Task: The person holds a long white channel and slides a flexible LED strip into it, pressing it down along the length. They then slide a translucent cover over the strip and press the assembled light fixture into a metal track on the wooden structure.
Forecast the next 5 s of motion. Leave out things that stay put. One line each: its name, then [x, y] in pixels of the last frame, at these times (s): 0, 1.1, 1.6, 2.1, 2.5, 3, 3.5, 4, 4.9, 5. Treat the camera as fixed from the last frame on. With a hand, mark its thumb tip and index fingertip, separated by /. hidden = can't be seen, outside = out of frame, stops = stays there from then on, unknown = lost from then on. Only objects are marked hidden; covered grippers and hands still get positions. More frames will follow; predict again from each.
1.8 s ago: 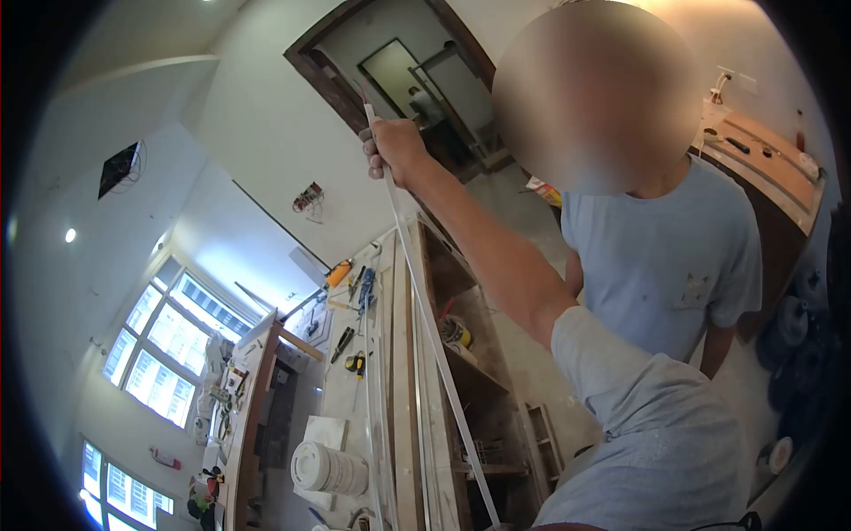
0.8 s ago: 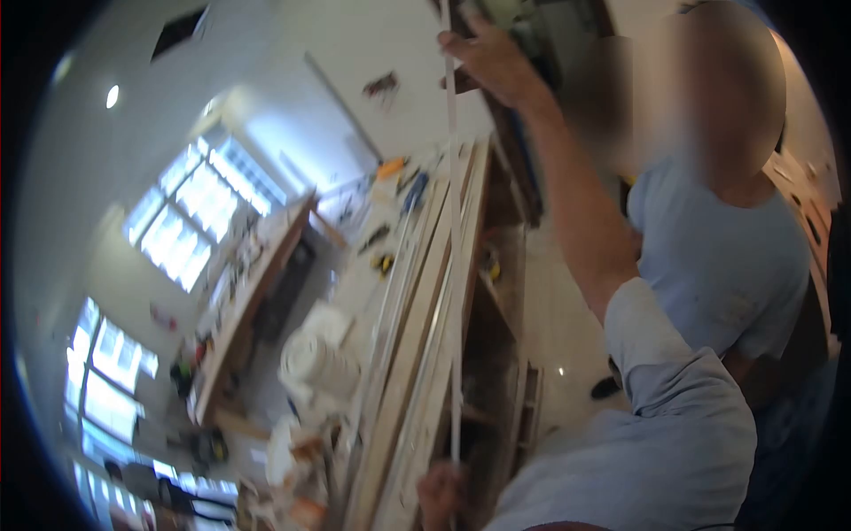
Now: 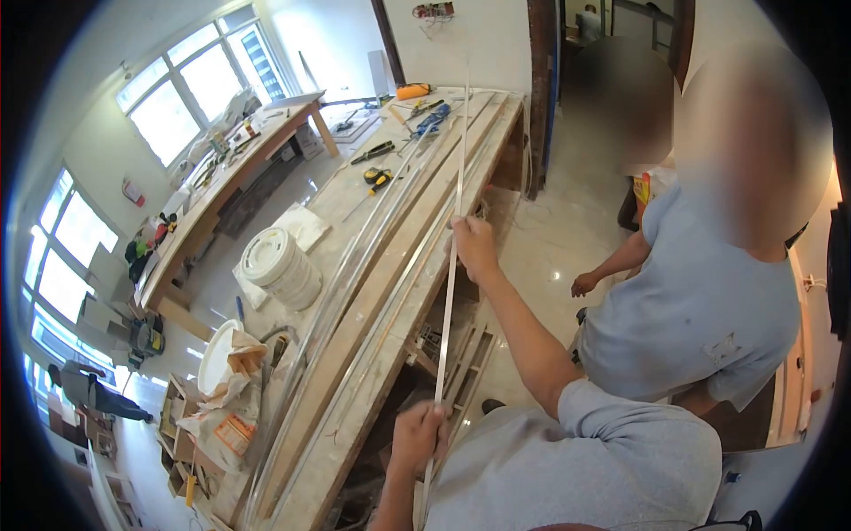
long white LED channel with strip and cover: [452, 265] [385, 417] [374, 465] [373, 478] [389, 446] [391, 417] [397, 402] [401, 398] [409, 388] [407, 398]
left hand: [439, 405]/[448, 414] [368, 519]/[383, 523] [365, 518]/[376, 525] [366, 518]/[377, 524] [376, 513]/[384, 522] [375, 505]/[383, 515] [381, 499]/[389, 507] [390, 493]/[397, 503] stops
right hand: [456, 217]/[450, 227] [403, 341]/[396, 352] [381, 416]/[378, 426] [376, 449]/[382, 465] [378, 486]/[385, 486] [375, 495]/[386, 501] [381, 481]/[390, 489] [388, 478]/[395, 486] [397, 466]/[401, 475] [397, 473]/[400, 479]

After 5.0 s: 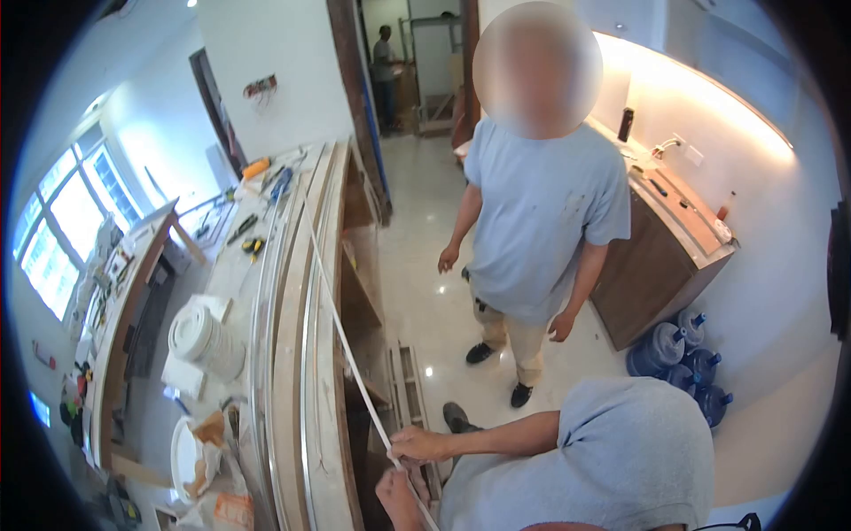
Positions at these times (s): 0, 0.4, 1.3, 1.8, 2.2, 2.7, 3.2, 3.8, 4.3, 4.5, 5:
long white LED channel with strip and cover: [356, 372] [374, 421] [376, 421] [358, 384] [378, 441] [173, 424] [249, 263] [311, 299] [304, 350] [304, 362] [301, 366]
left hand: [399, 464]/[414, 471] [402, 471]/[414, 479] [402, 476]/[406, 485] [402, 492]/[406, 498] outside [302, 498]/[288, 483] [333, 458]/[341, 444] [387, 482]/[389, 477] [374, 467]/[375, 461] [361, 457]/[368, 453] [366, 471]/[375, 468]
right hand: [391, 447]/[398, 454] [385, 446]/[390, 449] [385, 442]/[384, 449] [384, 438]/[382, 422] [382, 502]/[365, 499] [319, 471]/[310, 471] [322, 422]/[314, 429] [323, 340]/[314, 353] [318, 382]/[314, 396] [319, 395]/[316, 411] [306, 381]/[304, 390]

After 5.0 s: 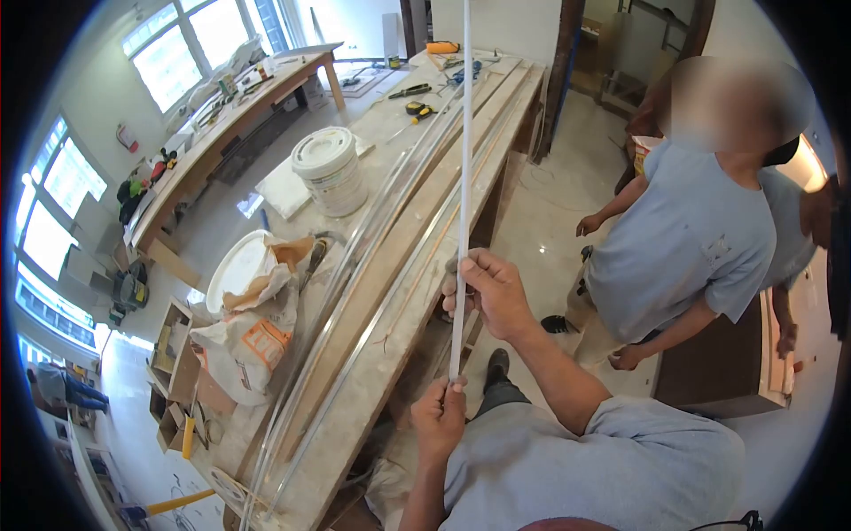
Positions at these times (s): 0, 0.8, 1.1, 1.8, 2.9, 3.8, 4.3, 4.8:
long white LED channel with strip and cover: [463, 239] [488, 253] [490, 266] [487, 195] [567, 98] [597, 72] [594, 84] [589, 94]
left hand: [454, 376]/[460, 377] [472, 343]/[473, 347] [473, 349]/[474, 350] [483, 326]/[487, 338] [591, 232]/[590, 247] [621, 214]/[611, 224] [609, 224]/[601, 231] [612, 223]/[609, 230]
right hand: [465, 256]/[453, 263] [481, 301]/[469, 306] [479, 313]/[471, 313] [489, 319]/[494, 317] [593, 227]/[586, 225] [623, 211]/[620, 206] [626, 199]/[620, 197] [619, 209]/[617, 214]

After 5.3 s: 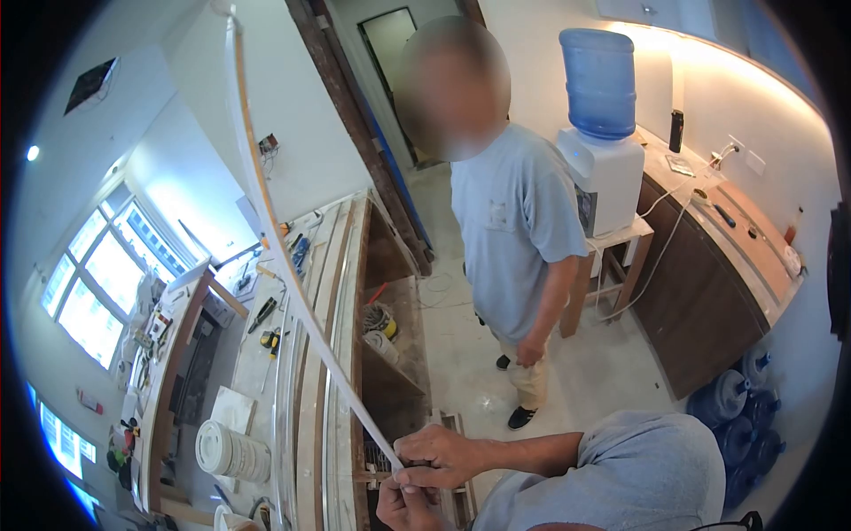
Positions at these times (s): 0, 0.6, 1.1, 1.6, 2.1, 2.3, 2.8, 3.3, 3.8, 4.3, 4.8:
long white LED channel with strip and cover: [316, 339] [323, 327] [333, 320] [371, 320] [392, 319] [409, 311] [425, 308] [418, 311] [409, 324] [414, 314] [399, 278]
left hand: [407, 481]/[416, 476] [404, 474]/[414, 475] [413, 478]/[423, 478] [417, 464]/[427, 464] [431, 460]/[439, 461] [439, 454]/[444, 454] [445, 441]/[451, 440] [439, 430]/[448, 431] [427, 425]/[438, 422] [435, 423]/[443, 423] [431, 416]/[443, 420]
right hand: [403, 475]/[412, 464] [400, 465]/[408, 454] [404, 451]/[413, 439] [414, 446]/[420, 439] [423, 427]/[417, 416] [425, 408]/[420, 405] [429, 391]/[439, 399] [426, 381]/[427, 386] [422, 408]/[424, 408] [426, 401]/[434, 401] [428, 382]/[439, 379]

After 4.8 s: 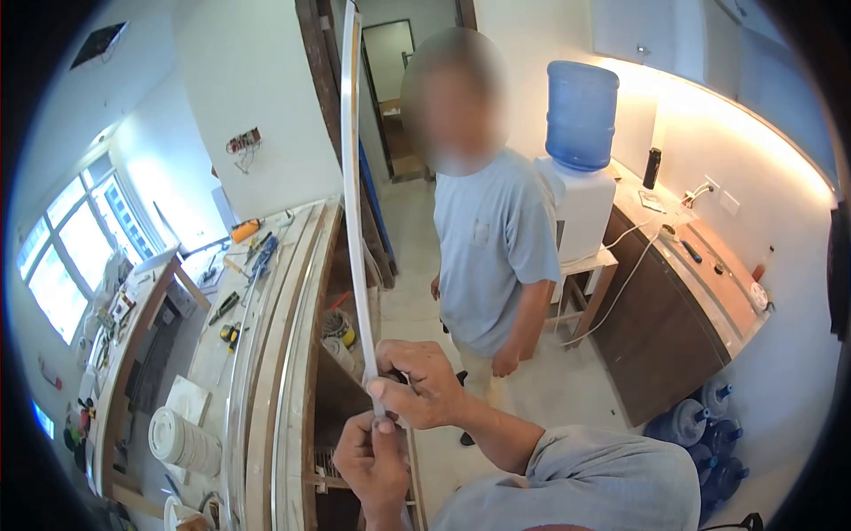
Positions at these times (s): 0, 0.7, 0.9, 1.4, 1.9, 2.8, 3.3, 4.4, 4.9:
long white LED channel with strip and cover: [359, 279] [351, 266] [355, 267] [344, 256] [345, 245] [356, 262] [353, 256] [332, 331] [361, 335]
left hand: [379, 415]/[391, 420] [371, 396]/[382, 399] [373, 396]/[384, 400] [363, 373]/[373, 375] [355, 348]/[371, 360] [361, 339]/[381, 353] [374, 396]/[387, 402] [370, 452]/[382, 456] [397, 527]/outside
right hand: [377, 380]/[389, 379] [363, 351]/[377, 353] [365, 347]/[377, 353] [354, 324]/[367, 337] [352, 325]/[372, 339] [362, 305]/[375, 326] [354, 286]/[369, 312] [343, 377]/[346, 387] [352, 259]/[347, 277]

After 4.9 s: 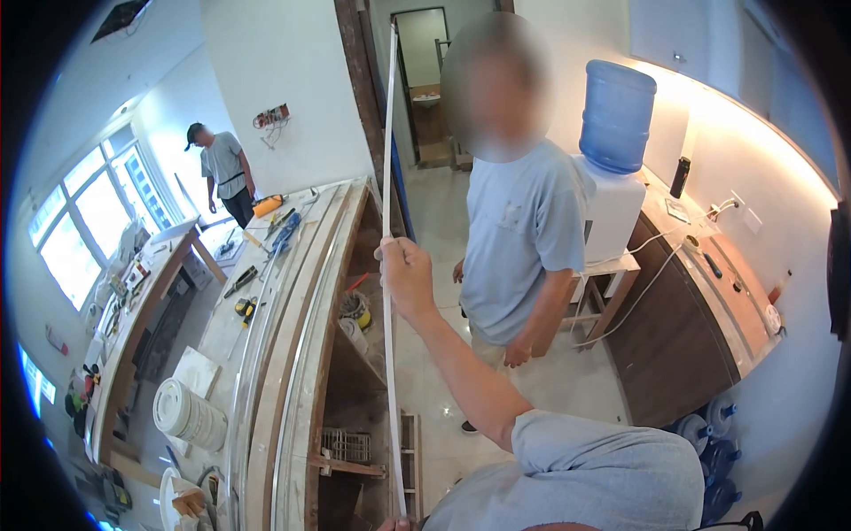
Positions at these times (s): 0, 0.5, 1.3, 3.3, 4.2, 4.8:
long white LED channel with strip and cover: [388, 319] [369, 338] [346, 400] hidden [331, 495] [329, 483]
left hand: [403, 518]/[414, 527] [392, 528]/[398, 530] outside unknown
right hand: [385, 240]/[378, 258] [371, 331]/[372, 343] [342, 418]/[353, 425] unknown

